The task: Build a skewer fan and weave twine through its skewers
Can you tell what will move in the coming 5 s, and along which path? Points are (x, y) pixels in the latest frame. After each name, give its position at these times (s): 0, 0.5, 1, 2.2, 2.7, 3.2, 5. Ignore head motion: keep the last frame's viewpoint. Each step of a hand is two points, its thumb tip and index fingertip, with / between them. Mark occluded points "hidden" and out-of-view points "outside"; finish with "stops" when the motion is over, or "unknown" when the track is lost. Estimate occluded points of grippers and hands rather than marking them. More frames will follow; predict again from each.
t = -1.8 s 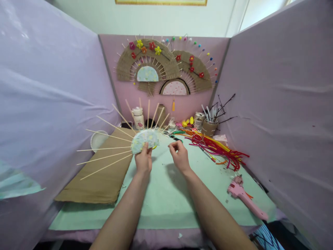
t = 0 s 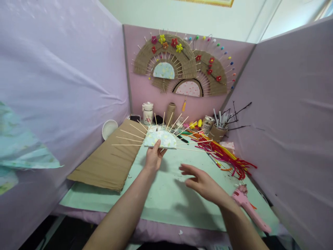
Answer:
skewer fan with floral semicircle base: (160, 140) (167, 143) (169, 144) (162, 142) (179, 156) (193, 169) (172, 154)
left hand: (160, 140)/(158, 136) (163, 142)/(161, 139) (162, 143)/(162, 140) (162, 141)/(163, 138) (185, 164)/(179, 143) (203, 189)/(194, 152) unknown
right hand: (185, 177)/(182, 165) (176, 144)/(176, 144) (175, 146)/(176, 144) (170, 149)/(167, 156) (196, 144)/(203, 127) (215, 151)/(215, 128) (177, 146)/(177, 133)

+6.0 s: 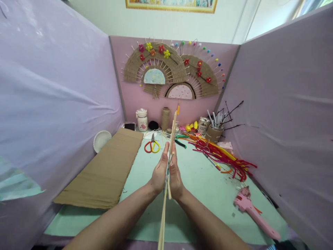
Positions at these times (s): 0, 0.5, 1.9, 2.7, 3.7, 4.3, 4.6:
skewer fan with floral semicircle base: (168, 169) (168, 169) (166, 166) (158, 160) (166, 144) (165, 146) (167, 148)
left hand: (165, 151)/(168, 143) (167, 150)/(169, 143) (165, 149)/(170, 142) (147, 147)/(160, 147) (158, 149)/(160, 145) stops

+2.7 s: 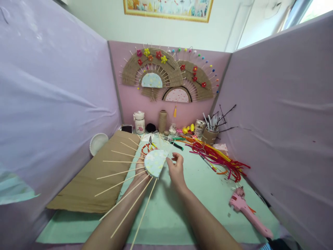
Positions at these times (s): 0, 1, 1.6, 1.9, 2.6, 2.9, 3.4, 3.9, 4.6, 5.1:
skewer fan with floral semicircle base: (155, 162) (163, 146) (163, 149) (164, 150) (172, 176) (176, 176) (177, 181) stops
left hand: (144, 150)/(157, 149) (155, 151)/(157, 148) (151, 151)/(155, 148) (153, 153)/(156, 150) (158, 177)/(161, 173) (160, 176)/(165, 173) (155, 192)/(158, 189) (168, 205)/(171, 203) (180, 222)/(178, 225) (172, 209)/(176, 206)
right hand: (168, 156)/(172, 153) (171, 152)/(171, 152) (173, 151)/(171, 154) (175, 152)/(172, 154) (173, 204)/(168, 201) (177, 201)/(172, 199) (178, 201)/(173, 199) (178, 205)/(174, 194) (198, 195)/(195, 205) (182, 208)/(177, 204)

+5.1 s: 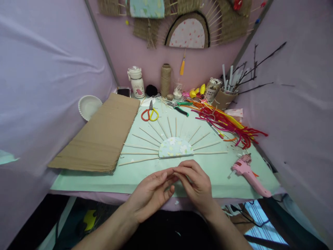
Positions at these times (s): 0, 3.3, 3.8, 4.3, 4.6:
length of jute twine: (209, 113) (209, 113) (209, 113) (211, 107) (210, 106)
left hand: (168, 174)/(174, 170) (199, 175)/(194, 186) (171, 156)/(177, 142) (173, 148)/(179, 139) (175, 148)/(180, 139)

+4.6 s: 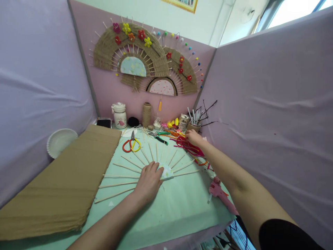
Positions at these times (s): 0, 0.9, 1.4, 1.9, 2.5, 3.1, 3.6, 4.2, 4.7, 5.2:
length of jute twine: (185, 136) (197, 120) (224, 80) (213, 83) (184, 113) (134, 84) (139, 112) (153, 188) (144, 180) (137, 181)
bunch of red, orange and yellow pipe cleaners: (191, 147) (198, 149) (203, 144) (201, 142) (196, 147) (190, 144) (191, 144) (194, 146) stops
left hand: (160, 180)/(164, 169) (184, 173)/(183, 156) (201, 151)/(194, 142) (192, 145)/(189, 143) (182, 109)/(186, 114) (112, 59)/(127, 64) unknown
right hand: (188, 138)/(186, 139) (204, 107)/(202, 106) (244, 53)/(248, 50) (230, 54)/(231, 54) (192, 98)/(188, 93) (192, 145)/(194, 143) (191, 141)/(195, 136) (159, 162)/(134, 161) (175, 145)/(174, 144) (189, 143)/(186, 143)

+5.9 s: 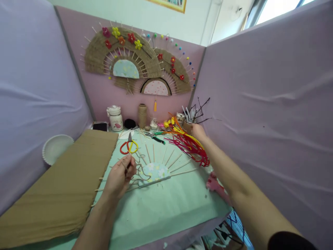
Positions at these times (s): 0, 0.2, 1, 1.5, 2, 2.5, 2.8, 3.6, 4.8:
length of jute twine: (139, 172) (141, 171) (140, 170) (140, 171) (135, 173) (136, 169) (141, 172) (139, 162) (129, 174)
left hand: (134, 154)/(133, 166) (135, 155)/(136, 165) (131, 154)/(133, 162) (133, 154)/(135, 163) (127, 154)/(132, 161) (123, 153)/(127, 157) (136, 156)/(141, 160) (104, 150)/(113, 151) (105, 155)/(109, 155)
right hand: (185, 129)/(185, 129) (193, 131)/(195, 129) unknown

